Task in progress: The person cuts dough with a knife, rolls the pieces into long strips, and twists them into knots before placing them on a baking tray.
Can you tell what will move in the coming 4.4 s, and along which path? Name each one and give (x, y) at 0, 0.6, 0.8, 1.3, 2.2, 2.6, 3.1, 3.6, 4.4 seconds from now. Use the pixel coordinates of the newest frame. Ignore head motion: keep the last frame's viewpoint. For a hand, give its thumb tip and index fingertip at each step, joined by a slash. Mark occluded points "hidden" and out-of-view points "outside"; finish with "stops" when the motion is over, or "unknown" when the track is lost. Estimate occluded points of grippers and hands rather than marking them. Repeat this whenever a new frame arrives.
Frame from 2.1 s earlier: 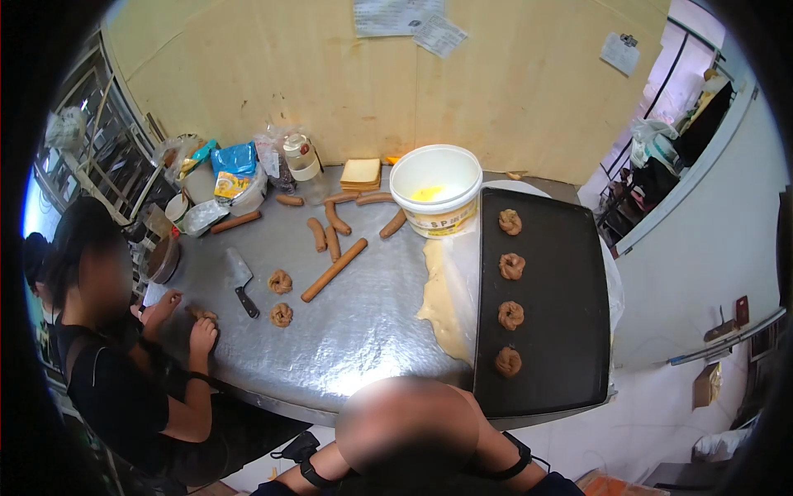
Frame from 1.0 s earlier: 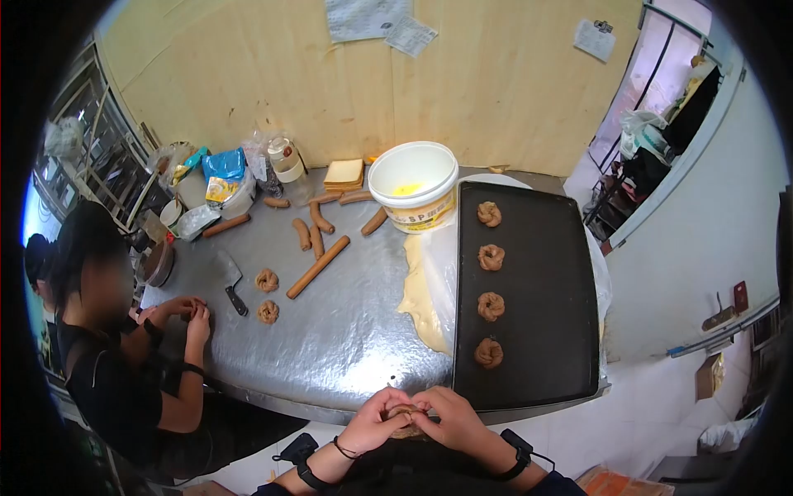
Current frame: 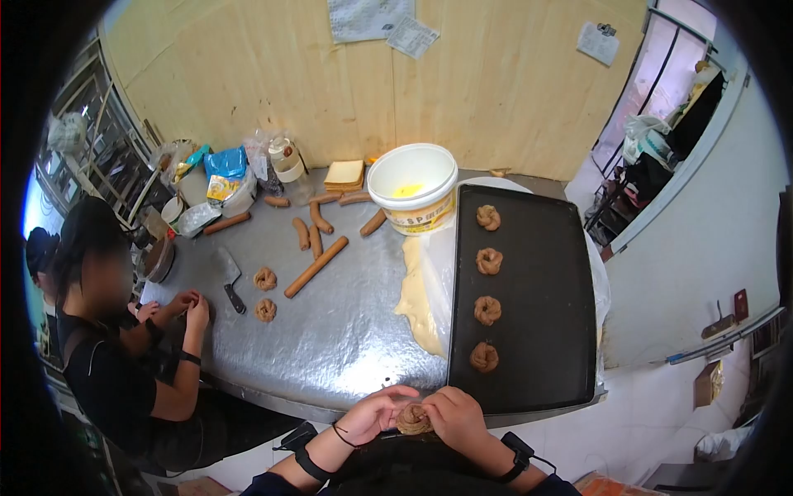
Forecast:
left hand: (400, 408)/(414, 390) (414, 414)/(421, 391) (418, 418)/(424, 395) (416, 416)/(425, 394) (414, 421)/(417, 395) (416, 428)/(423, 405) (411, 406)/(414, 391) (414, 404)/(424, 397) (419, 409)/(428, 403)
right hand: (424, 411)/(427, 407) (437, 398)/(439, 392) (432, 407)/(435, 396) (432, 404)/(439, 402) (431, 406)/(429, 398) (427, 423)/(432, 424) (430, 404)/(443, 399) (437, 404)/(446, 411) (434, 410)/(440, 417)

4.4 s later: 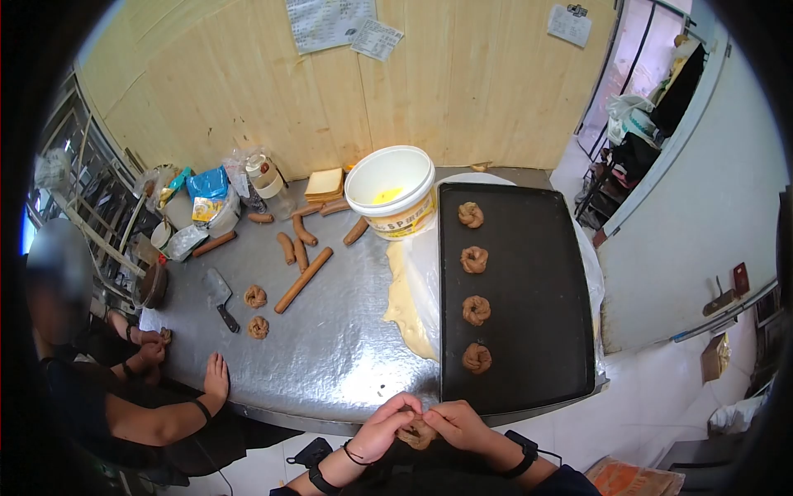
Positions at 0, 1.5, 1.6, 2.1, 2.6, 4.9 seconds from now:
twisted brown dough knot: (418, 432) (421, 412) (426, 412) (474, 391) stops
left hand: (410, 417)/(418, 411) (410, 417)/(412, 396) (418, 419)/(420, 397) (470, 394)/(469, 377) (467, 362)/(474, 339) unknown
right hand: (424, 418)/(432, 424) (441, 408)/(432, 400) (442, 412)/(437, 401) (488, 391)/(491, 382) (485, 364)/(486, 344) unknown

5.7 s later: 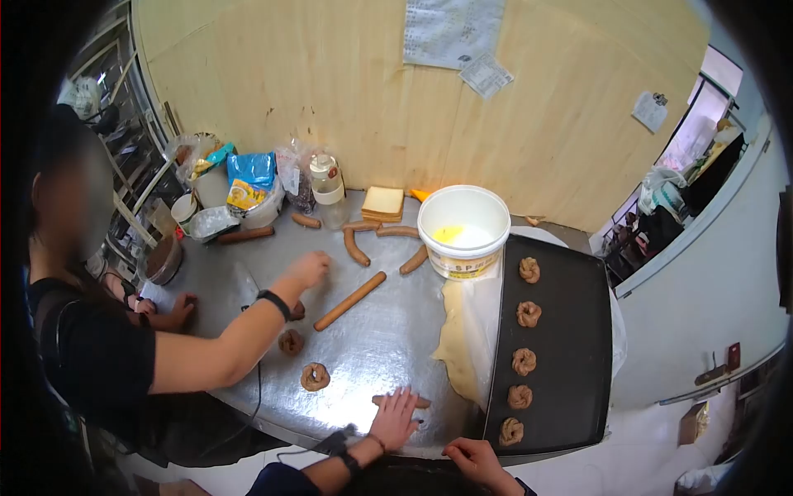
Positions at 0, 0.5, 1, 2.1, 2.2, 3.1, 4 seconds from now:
brown dough strip: (401, 402) (401, 391) (395, 374) (366, 389) (366, 389) (372, 392) (373, 391)
twisted brown dough ring: (315, 377) (315, 377) (315, 377) (320, 378) (317, 377) (353, 336) (353, 336)
left hand: (417, 419)/(414, 393) (419, 406)/(414, 377) (414, 361)/(409, 335) (330, 388)/(334, 368) (323, 385)/(324, 367) (326, 352)/(323, 335) (348, 394)/(346, 387)
right hand: (447, 450)/(445, 451) (441, 458)/(439, 456) (400, 382)/(415, 359) (354, 343)/(353, 330) (332, 335)/(331, 322) (376, 410)/(378, 402) (366, 429)/(366, 419)

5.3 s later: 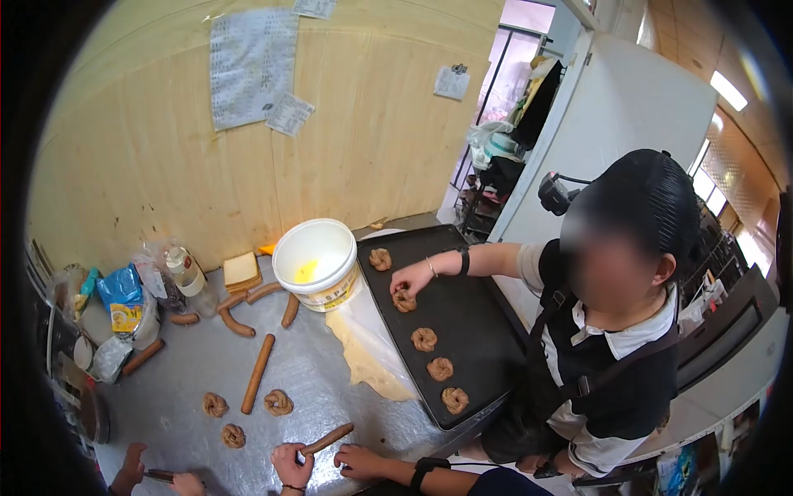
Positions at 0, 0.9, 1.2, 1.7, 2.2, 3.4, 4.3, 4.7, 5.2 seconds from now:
left hand: (309, 455)/(303, 450) (310, 454)/(303, 450) (309, 453)/(303, 449) (310, 454)/(303, 450) (310, 454)/(304, 450) (330, 446)/(323, 434) (346, 464)/(339, 442) (332, 442)/(320, 418) (327, 448)/(307, 426)

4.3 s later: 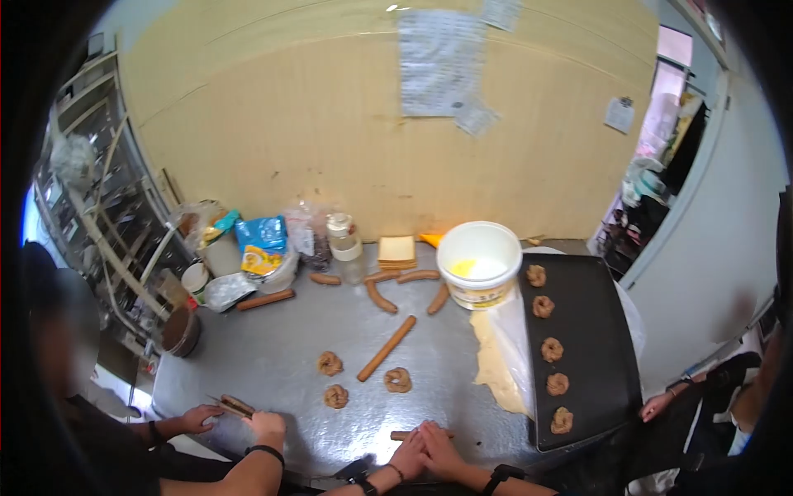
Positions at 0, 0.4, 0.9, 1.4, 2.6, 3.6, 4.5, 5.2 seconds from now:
black-handled cleaver: (232, 408) (232, 408) (232, 408) (232, 408) (413, 394) (411, 433) (411, 433) (427, 434)
left hand: (433, 456)/(438, 434) (431, 432)/(431, 407) (425, 435)/(418, 410) (392, 455)/(394, 442) (406, 447)/(407, 438) (383, 439)/(382, 430) (382, 441)/(383, 431) (408, 439)/(410, 434)
right hand: (415, 456)/(420, 427) (416, 429)/(427, 402) (423, 436)/(433, 408) (380, 434)/(378, 420) (452, 427)/(469, 420) (452, 441)/(459, 437) (448, 441)/(451, 438) (453, 440)/(450, 434)

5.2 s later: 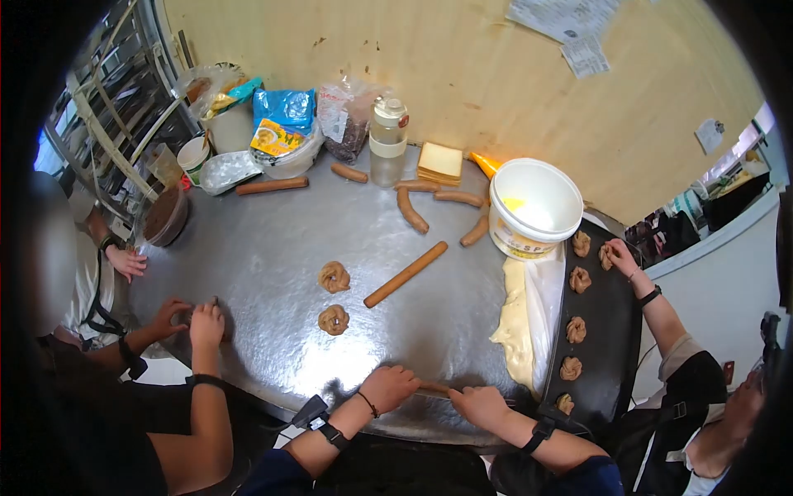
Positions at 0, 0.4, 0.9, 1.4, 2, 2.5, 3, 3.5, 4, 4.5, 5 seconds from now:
brown dough strip: (424, 387) (428, 385) (406, 384) (406, 384) (415, 388) (411, 386) (407, 387) (401, 388) (397, 373) (400, 371) (387, 368)
black-handled cleaver: (432, 392) (433, 395) (475, 396) (523, 385) (463, 341) stops
left hand: (407, 390)/(411, 385) (409, 389)/(416, 384) (450, 394)/(455, 389) (463, 399)/(467, 380) (395, 406)/(404, 392) (393, 409)/(400, 401) (380, 391)/(377, 384) (375, 382)/(374, 379) (376, 383)/(374, 380) (379, 384)/(383, 374) (380, 384)/(385, 375)
right hand: (456, 403)/(454, 395) (458, 401)/(449, 390) (502, 405)/(495, 397) (542, 406)/(542, 403) (473, 380)/(473, 367) (439, 399)/(448, 395) (421, 400)/(425, 391) (397, 415)/(400, 407) (411, 349)/(411, 338) (431, 398)/(433, 390) (387, 344)/(381, 336)

